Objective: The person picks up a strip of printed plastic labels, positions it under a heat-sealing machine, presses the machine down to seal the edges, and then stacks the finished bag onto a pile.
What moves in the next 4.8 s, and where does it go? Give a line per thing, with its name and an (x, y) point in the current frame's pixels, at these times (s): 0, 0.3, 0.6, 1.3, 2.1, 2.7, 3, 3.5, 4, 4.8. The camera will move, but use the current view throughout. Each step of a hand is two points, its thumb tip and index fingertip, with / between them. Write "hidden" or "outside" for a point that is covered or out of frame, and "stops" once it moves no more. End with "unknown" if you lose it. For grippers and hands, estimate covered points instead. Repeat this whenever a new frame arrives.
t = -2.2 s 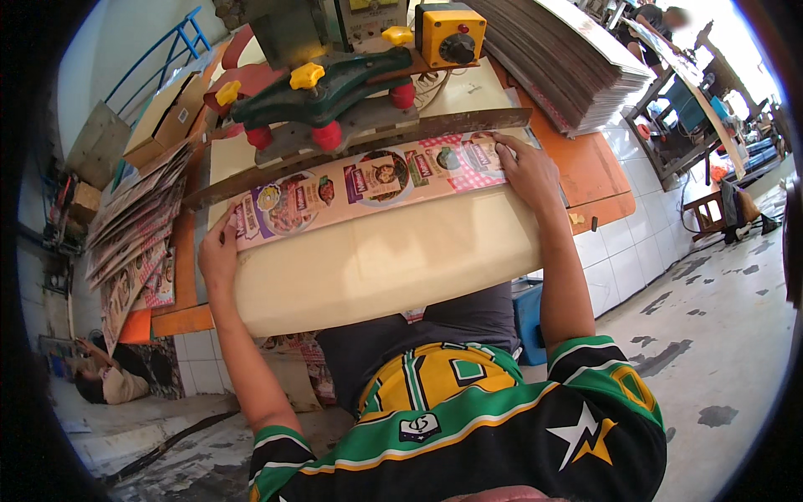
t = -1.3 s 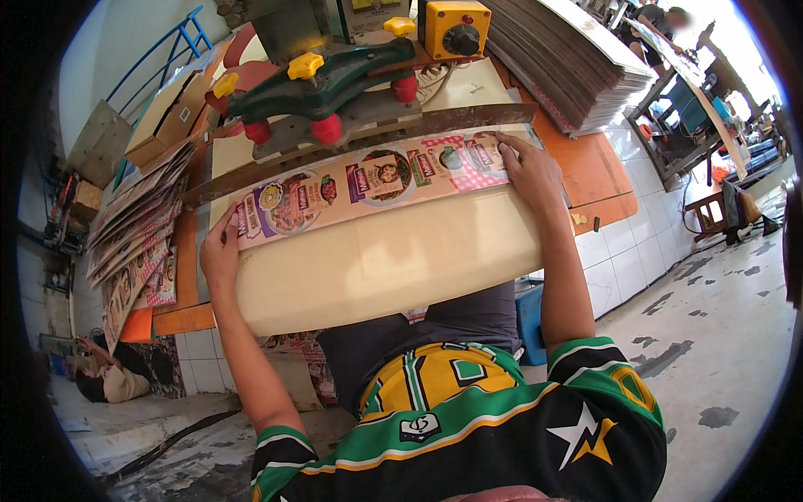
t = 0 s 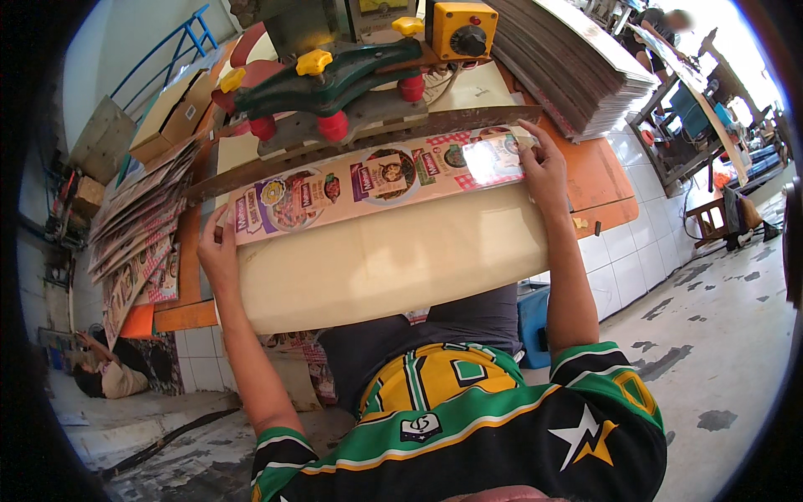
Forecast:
printed label strip in clear plastic sleeve: (376, 181) (377, 180) (377, 180) (378, 182) (372, 180) (368, 183) (364, 183) (358, 192) (359, 201) (359, 203)
left hand: (229, 219)/(224, 207) (230, 219)/(225, 209) (229, 220)/(227, 210) (229, 226)/(227, 211) (205, 225)/(183, 212) (189, 236)/(172, 227) (186, 238)/(171, 229) (196, 229)/(181, 218) (178, 241)/(166, 229) (174, 245)/(166, 236)
right hand: (521, 149)/(521, 125) (526, 148)/(522, 123) (526, 148)/(522, 124) (530, 149)/(521, 133) (537, 145)/(521, 145) (545, 155)/(529, 153) (546, 152)/(528, 148) (523, 160)/(513, 164) (520, 165)/(512, 167) (511, 176)/(499, 172)

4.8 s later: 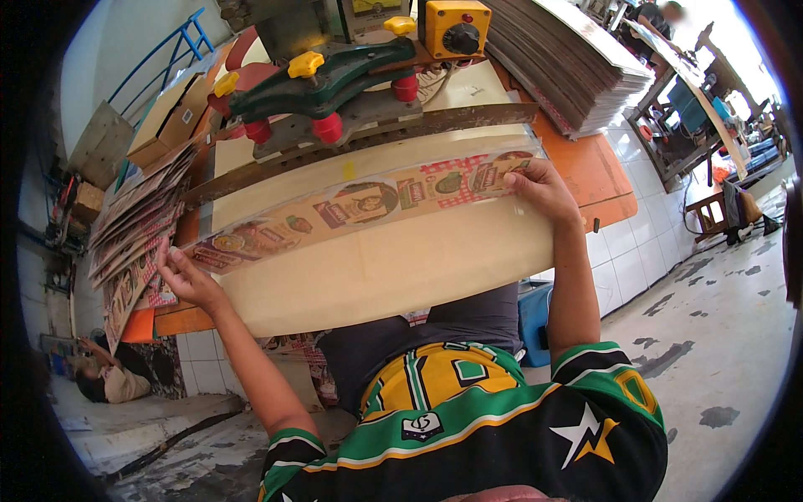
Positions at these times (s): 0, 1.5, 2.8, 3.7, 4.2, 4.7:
printed label strip in clear plastic sleeve: (356, 206) (380, 314) (368, 318) (592, 278) (617, 173) (563, 194)
left hand: (174, 250)/(165, 241) (388, 209)/(380, 209) (252, 240)/(267, 244) (144, 398)/(147, 400) (138, 384)/(145, 386) (215, 368)/(214, 368)
right hand: (508, 175)/(496, 172) (431, 256)/(436, 251) (450, 256)/(461, 254) (709, 188)/(700, 172) (713, 188)/(709, 174) (697, 183)/(688, 166)

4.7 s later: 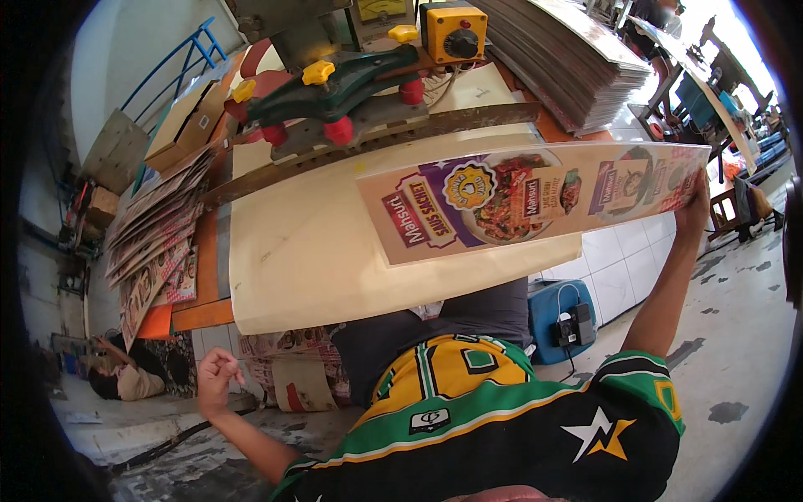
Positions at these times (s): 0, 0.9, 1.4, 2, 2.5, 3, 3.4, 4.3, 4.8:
printed label strip in clear plastic sleeve: (571, 192) (321, 229) (182, 250) (156, 197) (156, 197) hidden hidden hidden hidden
left hand: (231, 362)/(230, 363) (367, 339)/(353, 284) (204, 284)/(195, 270) (156, 214)/(161, 222) (199, 239)/(196, 238) (186, 202)/(153, 190) (187, 197)/(165, 180) (171, 199)/(185, 196) (178, 178)/(196, 187)
right hand: (702, 176)/(692, 159) (523, 189)/(501, 172) (458, 246)/(446, 247) (462, 245)/(450, 245) (460, 245)/(449, 245) (461, 242)/(450, 242) (463, 243)/(452, 243) (463, 237)/(453, 237) (465, 234)/(454, 235)

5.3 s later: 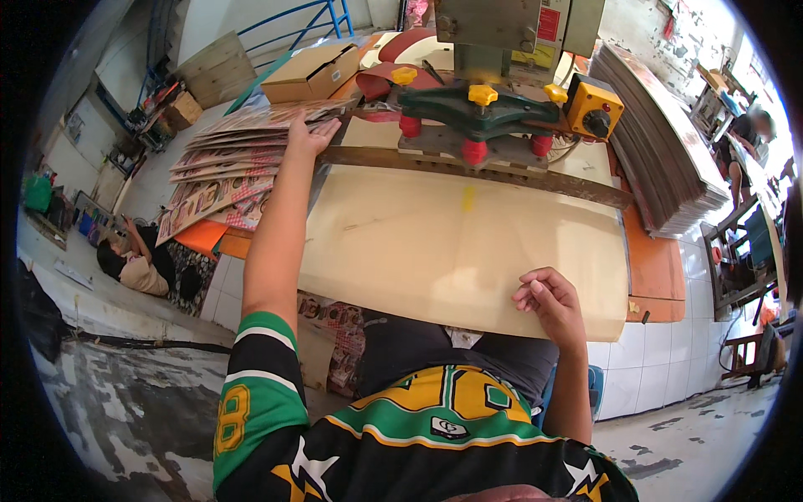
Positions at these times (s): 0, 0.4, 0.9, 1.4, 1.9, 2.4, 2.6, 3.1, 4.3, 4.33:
bunch of printed label strips: (257, 125) (262, 123) (258, 130) (256, 134) (256, 138) (264, 158) (273, 166) (284, 181) (279, 259) (274, 253)
left hand: (303, 109)/(322, 123) (291, 119)/(303, 119) (249, 155)/(264, 153) (234, 167)/(247, 164) (229, 177)/(244, 175) (244, 223)/(263, 217) (259, 238)/(282, 236) (297, 257)/(331, 257) (263, 270)/(270, 254) (264, 275)/(269, 257)
right hand: (536, 283)/(525, 280) (536, 283)/(525, 280) (528, 282)/(518, 282) (518, 282)/(510, 282) (459, 282)/(452, 284) (380, 251)/(372, 246) (358, 221)/(347, 221) (329, 206)/(325, 198) (369, 336)/(363, 308) (370, 340)/(363, 313)

